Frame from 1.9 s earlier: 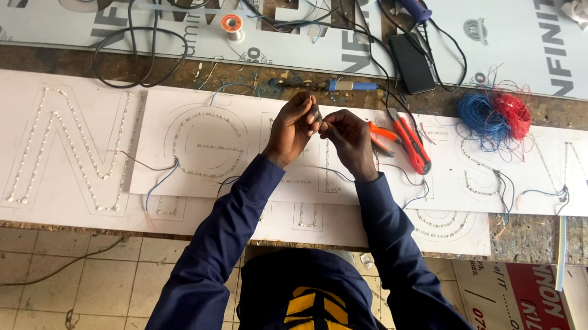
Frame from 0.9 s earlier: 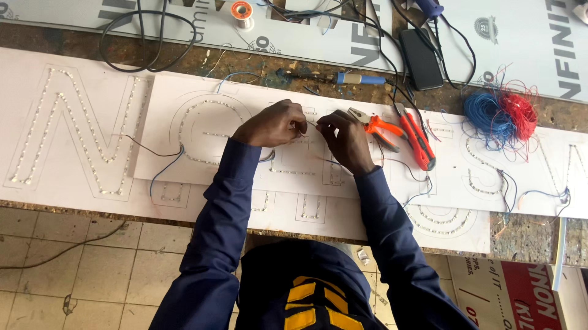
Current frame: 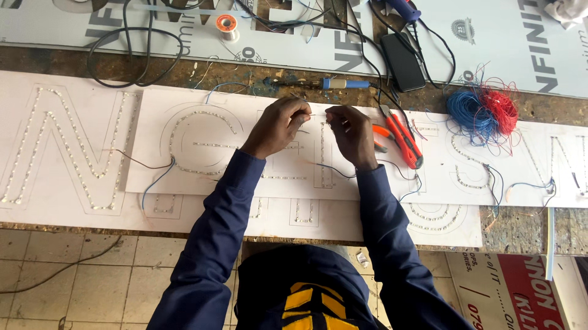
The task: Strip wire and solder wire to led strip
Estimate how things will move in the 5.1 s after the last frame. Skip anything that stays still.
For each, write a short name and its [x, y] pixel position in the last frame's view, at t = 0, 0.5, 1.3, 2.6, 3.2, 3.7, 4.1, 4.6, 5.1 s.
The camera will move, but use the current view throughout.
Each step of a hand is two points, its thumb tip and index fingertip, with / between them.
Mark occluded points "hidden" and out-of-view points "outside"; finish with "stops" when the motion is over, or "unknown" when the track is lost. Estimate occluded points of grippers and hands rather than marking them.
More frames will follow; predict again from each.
orange-handled pliers: [378, 134] [364, 127] [390, 107] [362, 118] [358, 121] [350, 123] [349, 121] [392, 108] [388, 96]
short red wire: [317, 115] [312, 119] [330, 102] [343, 121] [341, 123] [334, 125] [334, 122] [301, 82] [316, 85]
left hand: [310, 115]/[310, 114] [308, 117]/[313, 116] [328, 99]/[330, 96] [349, 124]/[350, 126] [346, 124]/[350, 123] [341, 126]/[341, 127] [341, 122]/[343, 125] [296, 81]/[297, 77] [311, 83]/[311, 77]
right hand: [329, 114]/[326, 112] [358, 134]/[359, 111] [355, 101]/[357, 90] [343, 108]/[350, 107] [339, 114]/[346, 114] [335, 120]/[344, 121] [335, 121]/[343, 120] [363, 101]/[370, 87] [361, 94]/[379, 69]

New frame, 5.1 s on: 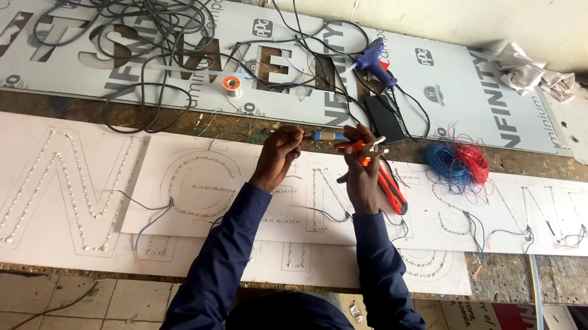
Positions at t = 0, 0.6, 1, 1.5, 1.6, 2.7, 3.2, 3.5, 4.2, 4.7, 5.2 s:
orange-handled pliers: [366, 149] [341, 159] [346, 163] [344, 164] [344, 165] [353, 166] [343, 163] [354, 159] [367, 167] [367, 165] [348, 166]
short red wire: [306, 137] [322, 150] [332, 160] [333, 162] [333, 163] [342, 163] [339, 159] [350, 149] [326, 135] [335, 135] [309, 120]
left hand: [302, 135]/[301, 129] [310, 147]/[313, 145] [323, 159]/[325, 157] [325, 161]/[327, 160] [325, 161]/[327, 161] [335, 181]/[343, 159] [338, 161]/[341, 158] [351, 147]/[352, 144] [329, 138]/[331, 139] [338, 138]/[338, 136] [311, 127]/[311, 123]
right hand: [345, 146]/[360, 125] [324, 154]/[332, 141] [340, 150]/[347, 147] [340, 152]/[342, 154] [341, 153]/[341, 155] [343, 155]/[345, 155] [326, 160]/[334, 151] [332, 160]/[337, 154] [350, 158]/[354, 160] [357, 149]/[361, 147] [330, 169]/[345, 160]

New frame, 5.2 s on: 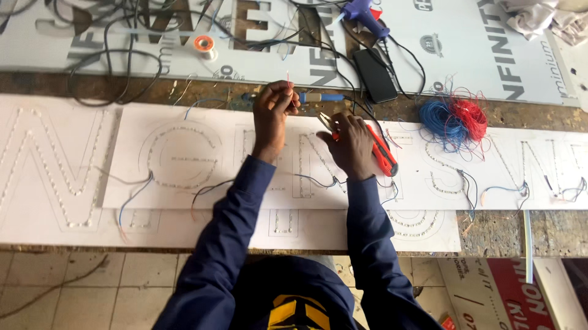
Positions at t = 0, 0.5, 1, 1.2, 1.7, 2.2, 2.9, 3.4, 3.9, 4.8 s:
orange-handled pliers: [334, 130] [307, 154] stops
blue soldering iron: [308, 97] [308, 97] [314, 97] [327, 92] [336, 110] [344, 105] [338, 105] [335, 95] [353, 73] [278, 106]
short red wire: [288, 81] [246, 111] [219, 131] [218, 132] [221, 148] stops
strand of solder wire: hidden hidden hidden hidden hidden [189, 111] [219, 86] [209, 35] [205, 72] [201, 117]
left hand: [291, 89]/[291, 85] [258, 107]/[261, 103] [238, 125]/[242, 123] [234, 125]/[238, 125] [221, 115]/[224, 108] [234, 108]/[234, 105] [218, 70]/[224, 79] [206, 48]/[204, 37] unknown
right hand: [316, 135]/[332, 124] [313, 115]/[322, 93] [311, 87]/[318, 87] [330, 85]/[334, 87] [346, 101]/[357, 95] [355, 97]/[369, 93] [345, 98]/[348, 98] [349, 95]/[345, 96] [366, 82]/[361, 81] [271, 125]/[269, 118]

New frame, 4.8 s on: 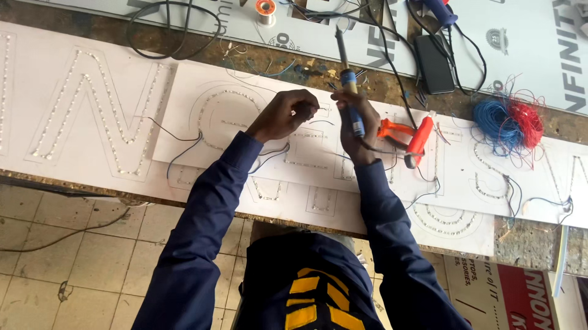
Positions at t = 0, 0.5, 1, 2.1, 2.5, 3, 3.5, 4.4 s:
blue soldering iron: [348, 81] [335, 87] [361, 97] [343, 119] stops
strand of solder wire: [262, 82] [259, 89] [236, 88] [232, 85] stops
left hand: [314, 106]/[320, 106] [313, 105]/[316, 107] [279, 112]/[281, 112] [280, 120]/[275, 120] stops
right hand: [337, 100]/[337, 92] [325, 106]/[328, 103] [379, 98]/[372, 87] [359, 104]/[349, 112] [355, 108]/[348, 114] stops

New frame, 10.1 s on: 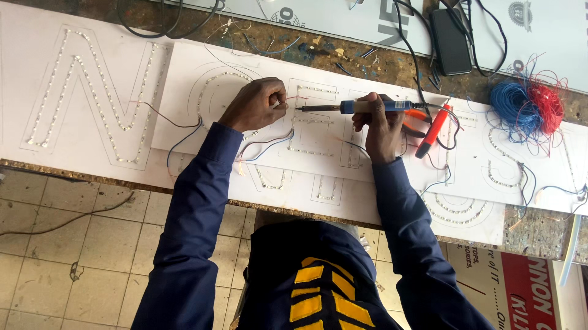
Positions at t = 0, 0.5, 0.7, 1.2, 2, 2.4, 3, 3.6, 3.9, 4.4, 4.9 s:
blue soldering iron: [354, 107] [354, 108] [354, 107] [354, 107] [359, 102] [364, 102] [366, 102] [366, 99] [352, 107] stops
strand of solder wire: [232, 66] [232, 66] [232, 66] [232, 66] [223, 61] [216, 53] [226, 62] [225, 66] stops
left hand: [285, 106]/[278, 107] [285, 106]/[278, 107] [285, 106]/[278, 106] [285, 105]/[280, 105] [269, 88]/[274, 89] [261, 68]/[261, 76] [274, 85]/[276, 88] [279, 96]/[279, 99] [281, 102]/[279, 104] stops
right hand: [372, 92]/[358, 101] [372, 92]/[358, 101] [373, 92]/[358, 101] [373, 92]/[358, 101] [378, 96]/[369, 97] [382, 99]/[373, 102] [387, 91]/[375, 107] [383, 99]/[379, 96] [370, 101]/[363, 103] stops

